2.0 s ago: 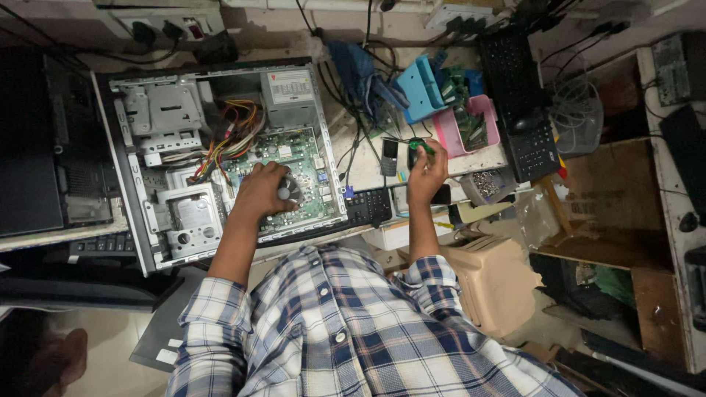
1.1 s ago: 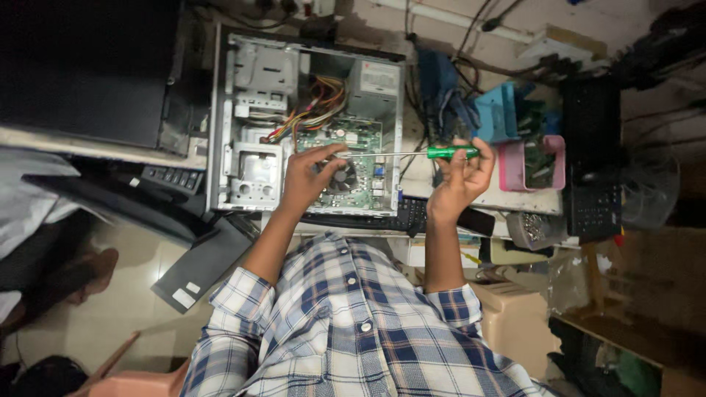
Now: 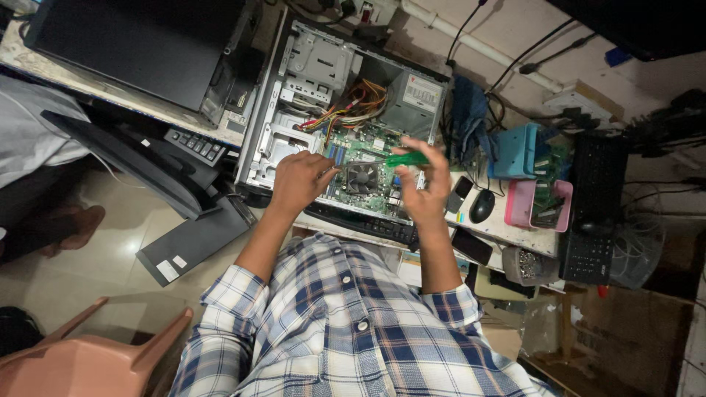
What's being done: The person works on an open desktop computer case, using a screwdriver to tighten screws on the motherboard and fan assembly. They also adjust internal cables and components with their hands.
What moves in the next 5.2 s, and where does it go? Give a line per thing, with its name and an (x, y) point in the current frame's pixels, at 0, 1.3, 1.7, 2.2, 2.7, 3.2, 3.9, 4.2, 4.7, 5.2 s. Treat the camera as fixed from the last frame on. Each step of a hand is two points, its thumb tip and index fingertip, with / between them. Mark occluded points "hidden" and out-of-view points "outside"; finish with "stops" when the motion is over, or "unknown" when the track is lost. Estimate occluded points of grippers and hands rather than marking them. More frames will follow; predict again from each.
green-handled screwdriver: (395, 160) (349, 124) (344, 123) (341, 122) (343, 119) (331, 114) (335, 123) (335, 119) (330, 129) (339, 116)
left hand: (338, 172)/(331, 166) (302, 168)/(303, 146) (304, 169)/(305, 148) (303, 170)/(305, 152) (303, 170)/(306, 156) (302, 171)/(306, 159) (304, 169)/(307, 156) stops
right hand: (401, 164)/(419, 146) (347, 127)/(353, 105) (343, 127)/(349, 102) (335, 120)/(335, 97) (341, 122)/(342, 99) (330, 122)/(326, 101) (326, 121)/(329, 99) (332, 120)/(335, 98) (329, 128)/(325, 107) (334, 120)/(335, 96)

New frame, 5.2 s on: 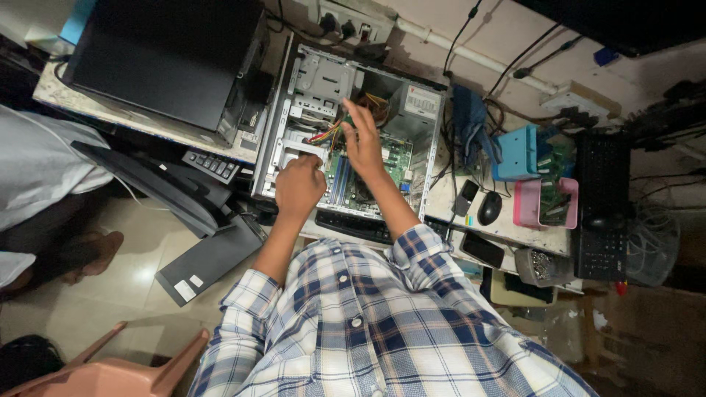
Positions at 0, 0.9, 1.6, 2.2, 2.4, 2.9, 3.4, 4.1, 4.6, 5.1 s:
green-handled screwdriver: (346, 121) (355, 131) (349, 123) (341, 120) (345, 129) (351, 119) (345, 123) (338, 124) (327, 126) (324, 124)
left hand: (317, 172)/(318, 163) (356, 177)/(341, 164) (356, 179)/(339, 160) (366, 168)/(347, 142) (363, 173)/(346, 146) (356, 180)/(341, 164) (363, 174)/(351, 158) (360, 183)/(337, 158) (358, 182)/(341, 164) (366, 180)/(346, 156)
right hand: (342, 125)/(342, 102) (349, 128)/(351, 107) (349, 125)/(346, 108) (343, 126)/(341, 105) (338, 126)/(338, 109) (352, 121)/(351, 100) (344, 124)/(344, 106) (338, 124)/(335, 105) (316, 123)/(309, 104) (319, 121)/(312, 103)

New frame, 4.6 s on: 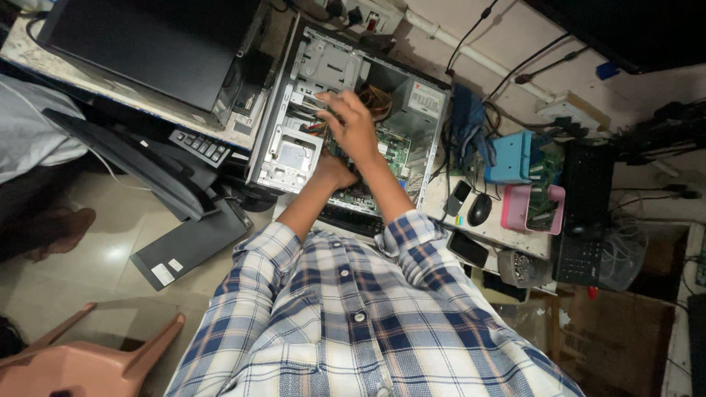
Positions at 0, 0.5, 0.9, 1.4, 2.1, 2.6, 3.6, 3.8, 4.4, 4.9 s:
green-handled screwdriver: (335, 117) (334, 115) (342, 120) (344, 110) (345, 108) (345, 132) (344, 148) (348, 143) (349, 146) (343, 129)
left hand: (359, 176)/(342, 157) (367, 175)/(349, 149) (367, 172)/(355, 150) (367, 166)/(348, 141) (361, 162)/(345, 134) (351, 183)/(344, 183) (335, 190)/(318, 172) (338, 190)/(319, 171) (342, 190)/(325, 175) (347, 188)/(330, 173)
right hand: (324, 113)/(319, 92) (329, 111)/(324, 92) (334, 111)/(335, 96) (345, 112)/(343, 92) (348, 111)/(346, 93) (340, 127)/(341, 112) (344, 147)/(340, 132) (346, 145)/(341, 128) (349, 144)/(348, 126) (347, 135)/(344, 118)

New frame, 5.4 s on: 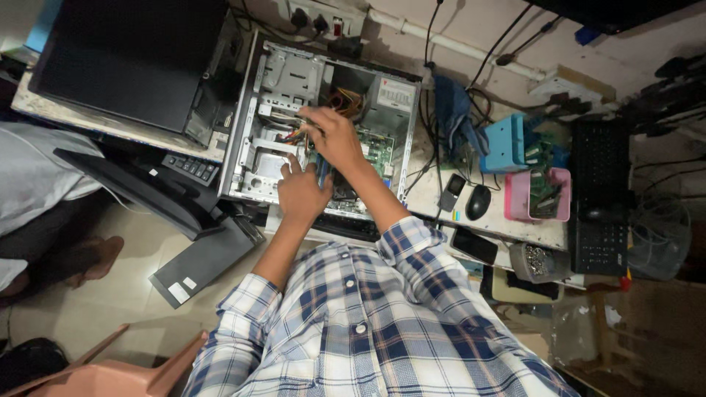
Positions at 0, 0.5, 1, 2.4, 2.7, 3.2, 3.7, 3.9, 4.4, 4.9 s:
green-handled screwdriver: (309, 125) (309, 113) (314, 120) (391, 122) (512, 171) (443, 174) (444, 167) (450, 180) (359, 187) (405, 269)
left hand: (329, 179)/(309, 168) (328, 177)/(309, 166) (328, 177)/(309, 166) (332, 178)/(316, 165) (332, 177)/(318, 165) (332, 176)/(320, 166) (330, 176)/(316, 164) (329, 170)/(323, 164) (338, 187)/(339, 185) (358, 190)/(355, 188)
right hand: (307, 126)/(301, 109) (310, 118)/(302, 100) (305, 118)/(302, 99) (408, 115)/(412, 101) (503, 156)/(505, 153) (438, 173)/(443, 168) (442, 166)/(444, 164) (438, 174)/(438, 170) (345, 189)/(345, 186) (393, 261)/(405, 269)

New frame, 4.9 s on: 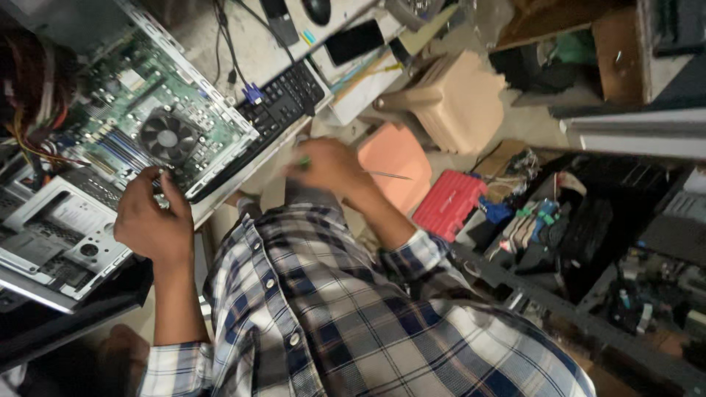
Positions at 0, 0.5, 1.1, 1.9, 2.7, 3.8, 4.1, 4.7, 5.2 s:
green-handled screwdriver: (302, 164) hidden hidden hidden hidden hidden hidden (291, 116) (172, 8)
salmon plastic armchair: (395, 165) (392, 180) (366, 225) (358, 196) (300, 212) (272, 188) (266, 182) (250, 175) (250, 175)
small silver screw: (164, 173) (189, 157) (191, 158) (164, 159) (63, 189) (119, 176) (106, 168) (52, 79) (65, 51)
left hand: (161, 176)/(159, 173) (189, 158)/(185, 157) (192, 159)/(190, 157) (167, 162)/(163, 163) (70, 194)/(64, 195) (113, 179)/(103, 175) (107, 174)/(91, 171) (63, 95)/(41, 75) (67, 66)/(54, 47)
right hand: (285, 174)/(304, 163) (355, 207)/(369, 206) (331, 203)/(340, 201) (356, 184)/(361, 184) (249, 160)/(251, 155) (220, 135)/(215, 131) (238, 155)/(230, 152) (243, 117)/(220, 101) outside

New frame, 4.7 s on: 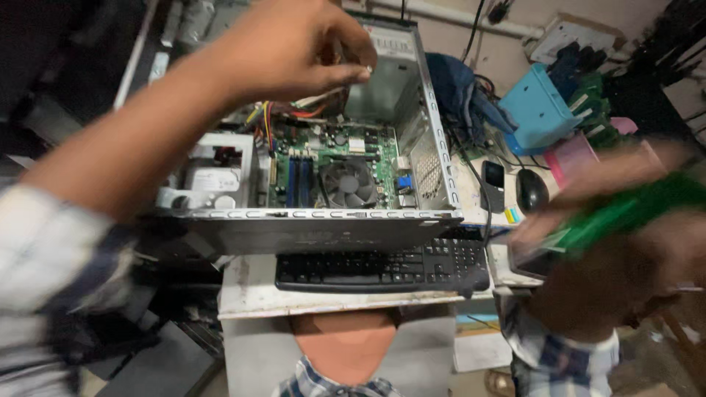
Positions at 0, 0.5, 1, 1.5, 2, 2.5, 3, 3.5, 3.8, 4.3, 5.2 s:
green-handled screwdriver: (590, 229) (551, 49) (524, 64) (524, 59) (529, 58) (530, 26) (469, 36) (482, 22) (453, 36) (439, 52) (441, 66)
small silver screw: (367, 71) (370, 91) (374, 94) (375, 88) (375, 87) (372, 94) (377, 109) hidden hidden hidden hidden
left hand: (361, 83)/(362, 66) (362, 97)/(366, 87) (370, 100)/(375, 89) (372, 98)/(377, 85) (370, 95)/(375, 83) (368, 104)/(371, 92) (362, 116)/(368, 111) (372, 120)/(382, 90) (367, 117)/(374, 87) (362, 123)/(367, 96) (362, 120)/(368, 97)
right hand: (501, 201)/(493, 166) (603, 33)/(667, 8) (571, 48)/(624, 21) (570, 44)/(624, 17) (570, 41)/(636, 9) (508, 25)/outside (493, 8)/outside (467, 22)/outside (434, 44)/outside (418, 63)/(452, 9) (417, 72)/(448, 34)

